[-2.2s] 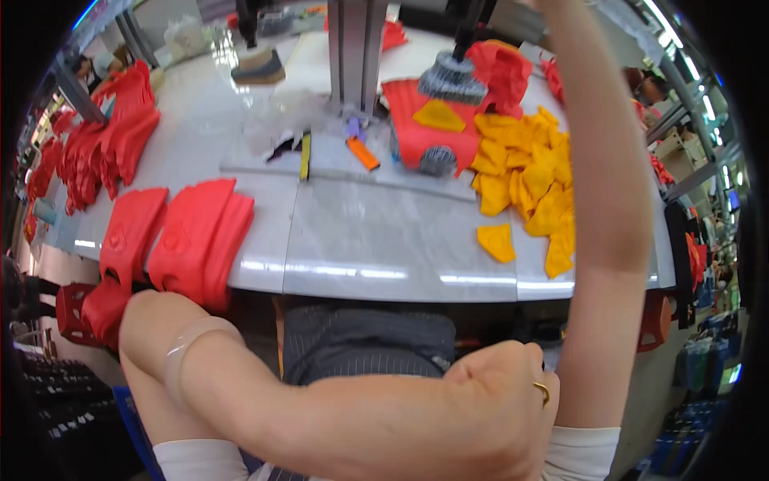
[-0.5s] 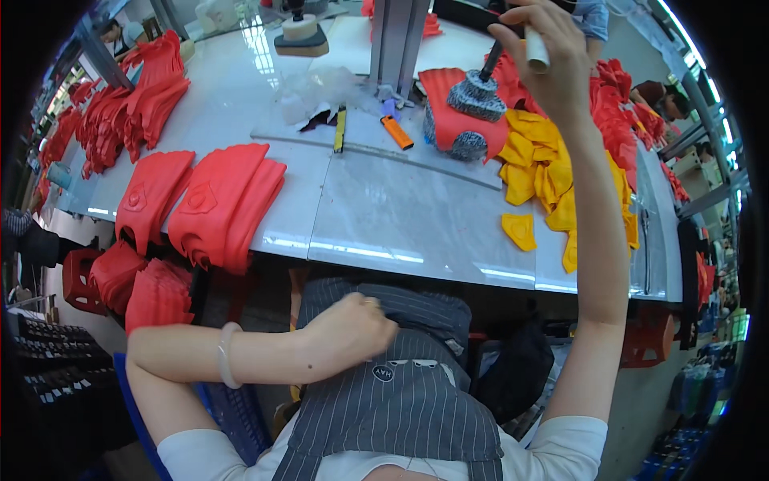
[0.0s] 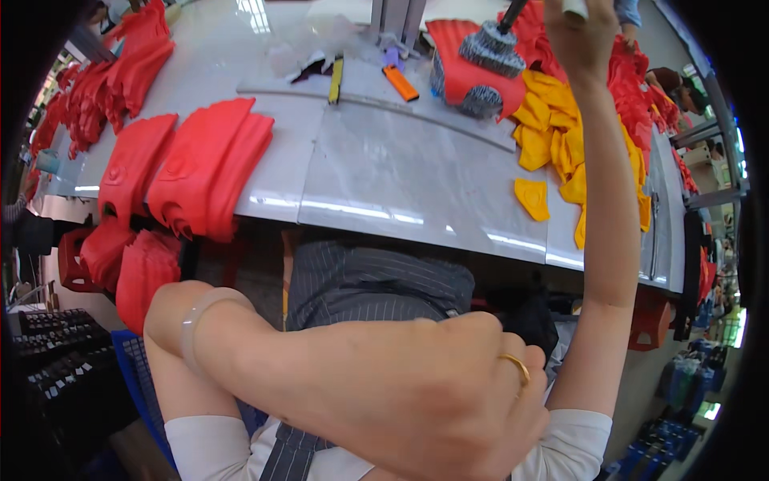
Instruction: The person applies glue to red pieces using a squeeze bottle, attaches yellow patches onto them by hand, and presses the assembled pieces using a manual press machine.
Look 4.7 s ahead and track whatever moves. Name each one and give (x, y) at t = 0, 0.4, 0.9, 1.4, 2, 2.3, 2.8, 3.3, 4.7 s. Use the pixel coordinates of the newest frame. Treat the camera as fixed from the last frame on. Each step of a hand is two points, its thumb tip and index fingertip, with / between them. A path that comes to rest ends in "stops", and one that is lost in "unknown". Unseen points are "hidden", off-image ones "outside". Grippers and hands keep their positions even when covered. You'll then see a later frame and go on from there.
white-handled press lever: (574, 10) (566, 13) (555, 17) outside stops
stack of red pieces: (214, 171) (214, 171) (214, 171) (214, 171) (218, 173) (220, 190) (356, 201) (423, 208) (435, 201)
red cape-shaped piece: (195, 156) (195, 156) (195, 156) (195, 156) (201, 158) (206, 170) (334, 191) (420, 195) (433, 195)
left hand: (490, 389)/(458, 398) (494, 270)/(497, 254) (472, 100)/(440, 35) (359, 156)/(329, 101) (164, 186)/(172, 183) (169, 197)/(177, 193) (309, 246)/(285, 189) (414, 246)/(371, 180) (395, 232)/(357, 172)

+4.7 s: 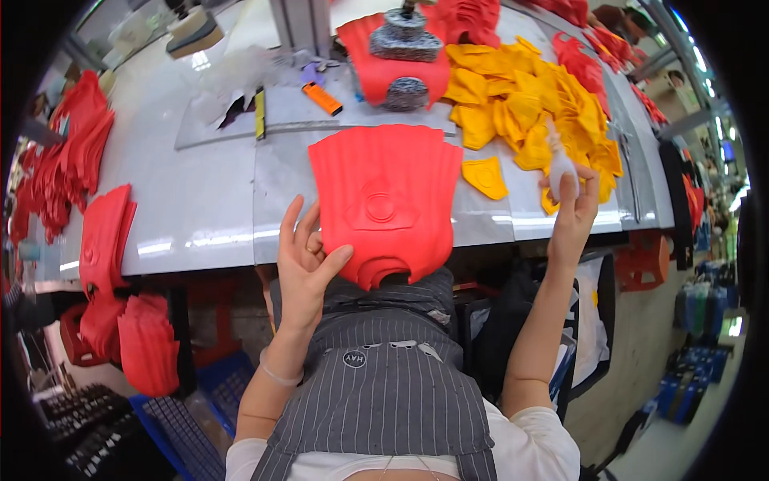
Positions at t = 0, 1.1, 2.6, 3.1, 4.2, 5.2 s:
glue squeeze bottle: (561, 168) (422, 213) (616, 202) (603, 207) hidden hidden
yellow patch: (484, 177) (484, 177) (484, 177) (484, 177) (395, 235) (400, 260)
left hand: (348, 249)/(302, 198) (357, 253)/(306, 198) (328, 242)/(301, 199) (349, 249)/(326, 205) (367, 272)/(359, 231) (373, 273)/(354, 234)
right hand: (567, 174)/(563, 167) (424, 219)/(442, 206) (610, 198)/(622, 204) (505, 184)/(525, 169) (416, 246)/(433, 230) (413, 285)/(430, 216)

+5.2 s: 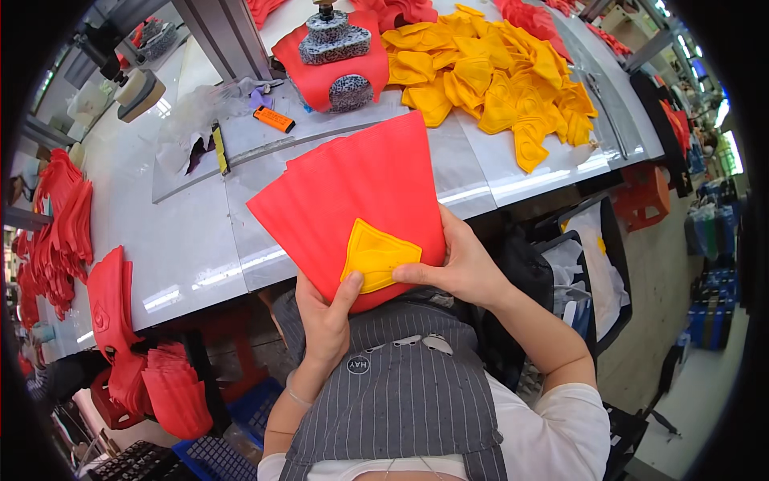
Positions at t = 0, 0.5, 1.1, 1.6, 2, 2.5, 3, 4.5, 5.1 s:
red cape-shaped piece: (356, 207) (344, 206) (185, 277) (185, 267) (188, 273) (185, 271) (178, 279) hidden (196, 264)
yellow patch: (379, 255) (366, 255) (199, 288) (200, 280) (206, 284) (207, 276) (205, 278) hidden (222, 275)
purple and white cloth: (195, 152) (195, 152) (195, 152) (215, 160) (248, 164) (232, 255) (230, 269) (252, 246) (249, 146)
left hand: (356, 273)/(331, 240) (342, 274)/(326, 238) (196, 314)/(198, 285) (201, 305)/(196, 280) (205, 309)/(199, 282) (224, 298)/(209, 271) (237, 301)/(224, 281) unknown
right hand: (395, 277)/(398, 204) (380, 296)/(392, 189) (200, 143)/(196, 130) (234, 87)/(219, 149) (227, 142)/(237, 152) (229, 239)/(226, 228) (230, 270)/(230, 260) (228, 267)/(233, 262) (206, 140)/(214, 130)

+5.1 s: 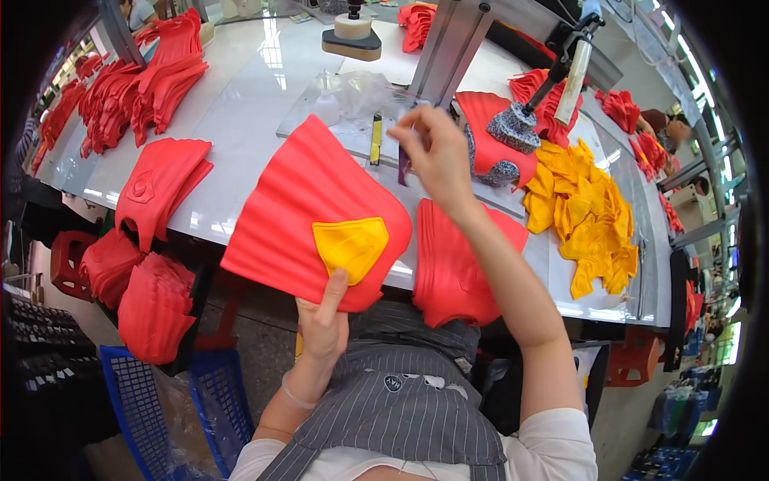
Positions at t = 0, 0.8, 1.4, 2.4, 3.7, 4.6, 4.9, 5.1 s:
white-handled press lever: (573, 82) (573, 82) hidden hidden hidden hidden (648, 93) (621, 113)
red cape-shaped piece: (317, 219) (345, 214) (344, 199) (408, 188) (520, 144) (499, 144) stops
yellow patch: (351, 247) (456, 241) (459, 224) (538, 212) (568, 143) (537, 132) (576, 139) hidden
purple and white cloth: (404, 156) (367, 112) stops
red piece with yellow patch: (495, 142) (495, 142) (495, 142) (543, 153) hidden hidden hidden hidden
left hand: (340, 272)/(324, 241) (365, 277)/(344, 230) (336, 263)/(314, 218) (365, 231)/(363, 193) (509, 139)/(489, 109) (495, 158)/(463, 113) (436, 197)/(412, 142) (379, 207)/(351, 163)
right hand: (399, 130)/(409, 128) (631, 157)/(609, 140) unknown

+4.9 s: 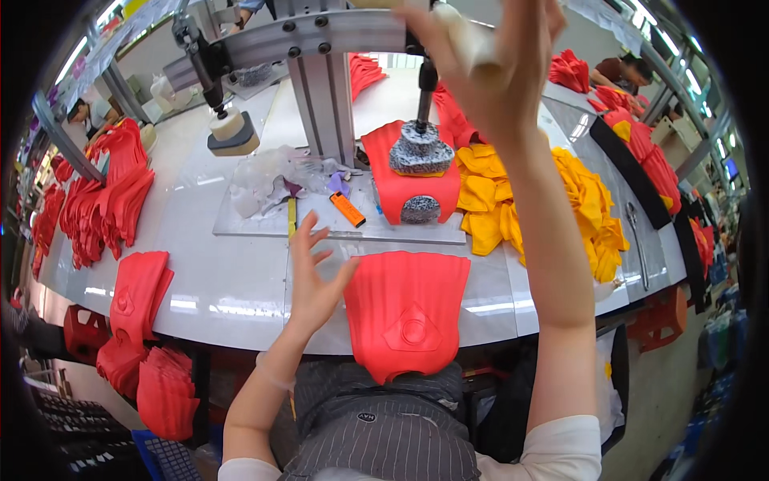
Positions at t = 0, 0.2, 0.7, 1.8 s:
white-handled press lever: (471, 48) (454, 105) (389, 104) (389, 104)
left hand: (353, 260)/(313, 215) (302, 286)/(267, 253) (302, 314)/(293, 296) (172, 454)/(117, 456)
right hand: (405, 9)/outside (404, 104)/(409, 76) (471, 274)/(481, 254) (514, 300)/(548, 256)

